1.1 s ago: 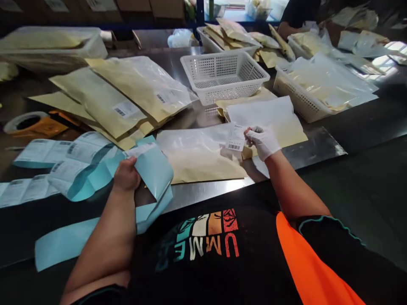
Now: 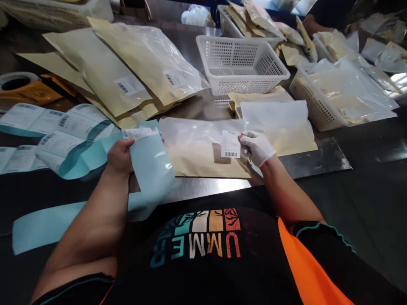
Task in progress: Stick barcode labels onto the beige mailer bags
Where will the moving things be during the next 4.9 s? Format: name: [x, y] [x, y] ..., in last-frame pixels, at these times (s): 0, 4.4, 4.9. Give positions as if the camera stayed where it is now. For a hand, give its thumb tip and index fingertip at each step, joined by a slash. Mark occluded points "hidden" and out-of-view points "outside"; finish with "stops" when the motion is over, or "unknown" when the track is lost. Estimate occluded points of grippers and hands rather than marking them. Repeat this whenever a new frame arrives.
beige mailer bag: [200, 149] [200, 149] [208, 155]
white barcode label: [231, 144] [226, 153] [221, 149]
right hand: [236, 134]/[243, 138] [251, 160]/[252, 167] [236, 149]/[230, 151]

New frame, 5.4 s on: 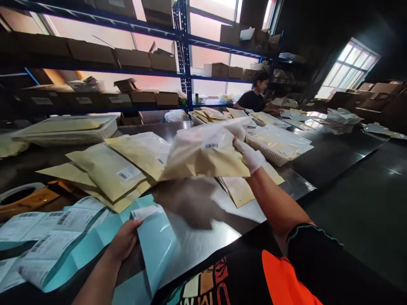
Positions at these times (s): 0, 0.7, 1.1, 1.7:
beige mailer bag: [205, 152] [131, 151] stops
left hand: [149, 218]/[149, 222] [156, 222]/[152, 230] [151, 219]/[144, 216] [163, 229]/[156, 209]
right hand: [229, 137]/[222, 139] [233, 193]/[239, 178] [237, 188]/[240, 187] unknown

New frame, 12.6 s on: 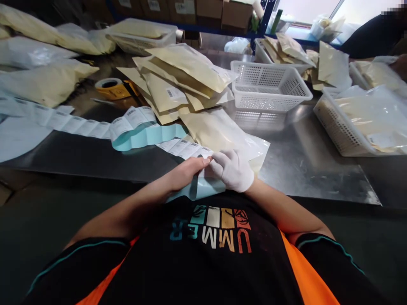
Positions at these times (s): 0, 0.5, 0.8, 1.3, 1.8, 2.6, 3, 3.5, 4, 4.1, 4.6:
label strip with blue backing: [200, 168] [203, 170] [202, 171] [162, 137] [196, 137] [204, 158] [202, 162] [199, 166] [198, 165] stops
beige mailer bag: [224, 138] [224, 138] [224, 138] [224, 138] [234, 142] [221, 151] stops
white barcode label: hidden [206, 169] [207, 167] [256, 176] [220, 175] [258, 144] [263, 153] [247, 158] stops
left hand: [212, 163]/[205, 172] [208, 157]/[207, 164] [210, 158]/[204, 165] [151, 124]/[145, 131] [207, 123]/[200, 132] [213, 161]/[215, 161] [210, 172]/[216, 155] [209, 175]/[216, 157] stops
right hand: [208, 161]/[209, 161] [212, 160]/[210, 160] [211, 160]/[212, 164] [259, 155]/[255, 157] [224, 164]/[226, 165] [265, 141]/[256, 140] [273, 146]/[274, 153] [255, 153]/[258, 159] [251, 153]/[255, 159] stops

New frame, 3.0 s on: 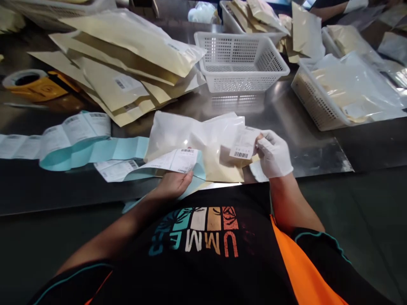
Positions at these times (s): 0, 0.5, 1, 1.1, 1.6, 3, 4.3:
white barcode label: [244, 143] [229, 151] [228, 152] [227, 152] [227, 152] [225, 151] [225, 147]
right hand: [254, 134]/[257, 140] [236, 144]/[241, 149] [233, 144]/[238, 149] [233, 143]/[237, 149] [233, 144]/[237, 150] [223, 151]/[228, 139] [216, 162]/[221, 136]

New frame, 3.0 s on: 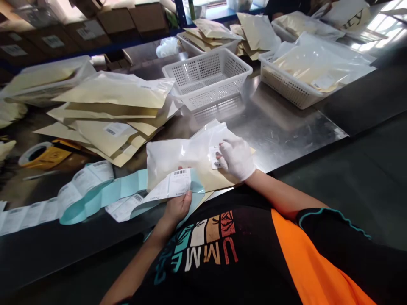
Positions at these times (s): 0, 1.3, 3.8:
label strip with blue backing: [174, 186] [176, 185] [118, 198]
beige mailer bag: [191, 161] [192, 160] [93, 56]
white barcode label: [217, 158] [217, 153] [144, 48]
left hand: [189, 190]/[185, 169] [191, 189]/[191, 172] [120, 189]/[123, 192]
right hand: [215, 158]/[216, 146] [210, 170]/[208, 145] [130, 28]/[147, 60]

